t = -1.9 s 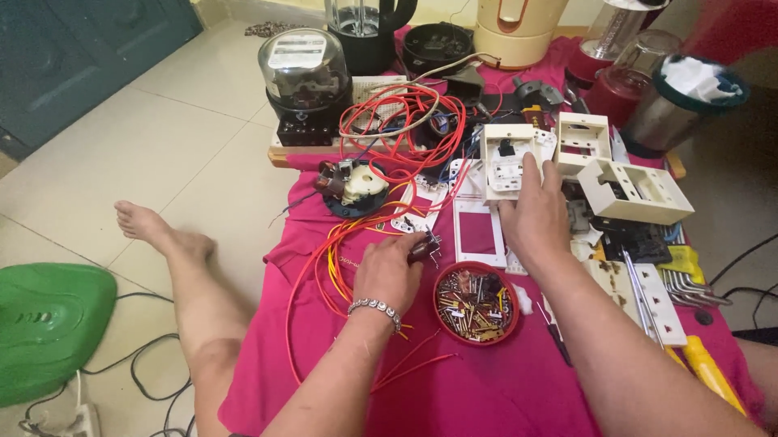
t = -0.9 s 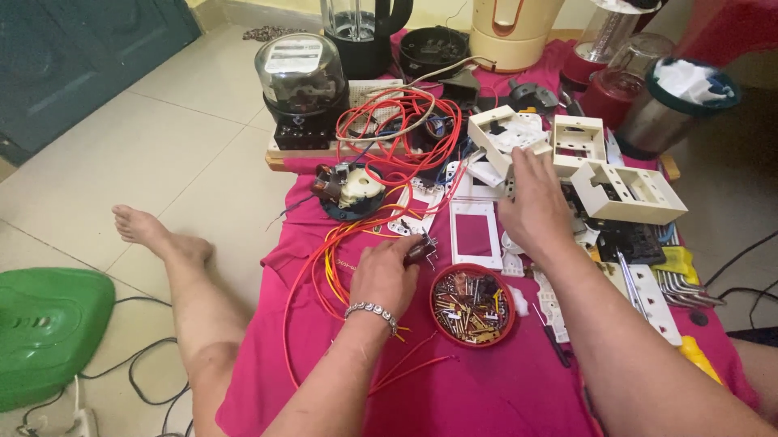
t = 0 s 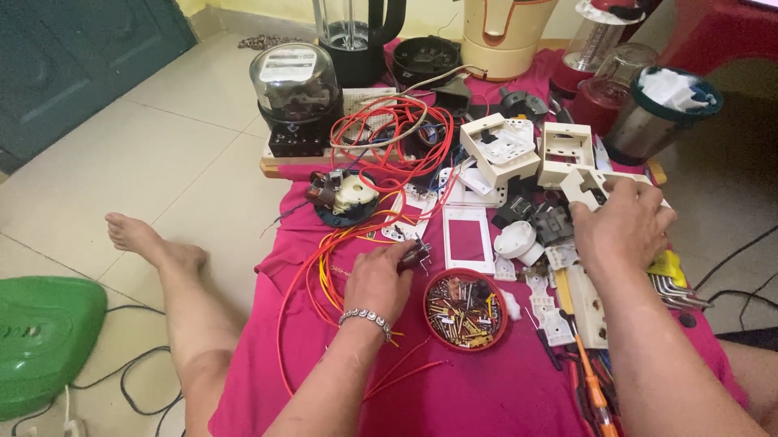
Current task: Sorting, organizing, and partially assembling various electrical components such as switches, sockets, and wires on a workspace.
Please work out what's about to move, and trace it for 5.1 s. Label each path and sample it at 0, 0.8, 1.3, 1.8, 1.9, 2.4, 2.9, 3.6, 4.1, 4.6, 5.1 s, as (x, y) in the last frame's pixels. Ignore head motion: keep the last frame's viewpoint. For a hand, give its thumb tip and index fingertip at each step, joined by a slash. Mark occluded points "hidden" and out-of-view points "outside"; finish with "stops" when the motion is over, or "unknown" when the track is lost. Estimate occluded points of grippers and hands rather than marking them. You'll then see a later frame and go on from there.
deep cream electrical mounting box: (604, 189) (582, 152) (577, 142) (585, 145) (584, 144) (590, 143) (566, 136) stops
white rectangular faceplate frame: (467, 238) (467, 238) (467, 238) (467, 238) (467, 238) (467, 238) (467, 238) (467, 238) (467, 238) (466, 239) (479, 223)
right hand: (579, 206)/(610, 189) (588, 189)/(575, 176) (589, 190)/(598, 165) (574, 191)/(585, 172) (571, 192)/(573, 178) (583, 175)/(583, 173) (587, 181)/(585, 149) (553, 190)/(568, 172) (489, 272)/(473, 266) (492, 277)/(480, 264) (511, 243)/(501, 229)

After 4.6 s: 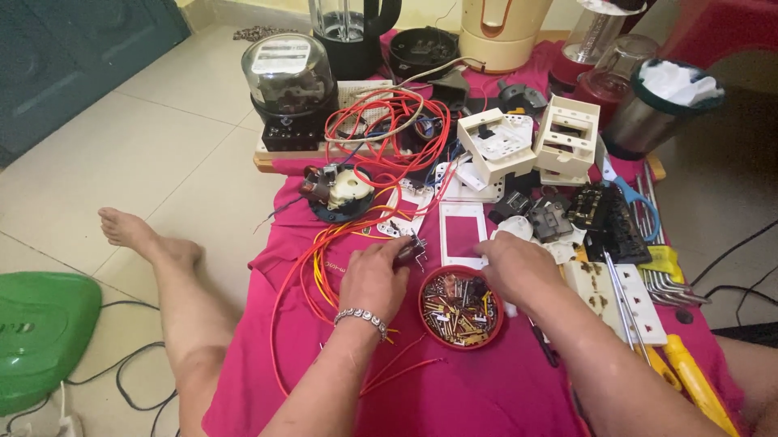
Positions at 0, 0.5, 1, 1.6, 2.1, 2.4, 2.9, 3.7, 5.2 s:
white rectangular faceplate frame: (463, 234) (475, 218) (525, 139) (502, 132) stops
red bowl of screws: (459, 307) (459, 307) (459, 307) (459, 305) (456, 304) (456, 305) (463, 294) (457, 227) (457, 227)
small dark switch with metal terminals: (411, 251) (409, 250) (411, 250) (409, 249) (407, 248) (406, 246) (382, 228) (380, 227) (496, 261)
crumpled white tissue: (509, 308) (509, 308) (509, 308) (509, 308) (509, 308) (509, 308) (509, 308) (509, 308) (595, 211)
left hand: (404, 273)/(409, 241) (402, 273)/(409, 241) (404, 271)/(409, 239) (404, 270)/(409, 241) (405, 265)/(408, 240) (407, 264)/(402, 226) (393, 246)/(381, 213) (393, 243)/(382, 214) (500, 280)/(494, 241)
right hand: (489, 272)/(477, 259) (508, 237)/(498, 224) (531, 161)/(524, 168) (488, 285)/(485, 285) (483, 279)/(480, 281) (478, 282)/(477, 277) (487, 261)/(485, 273) (509, 223)/(502, 218) (613, 217)/(604, 218)

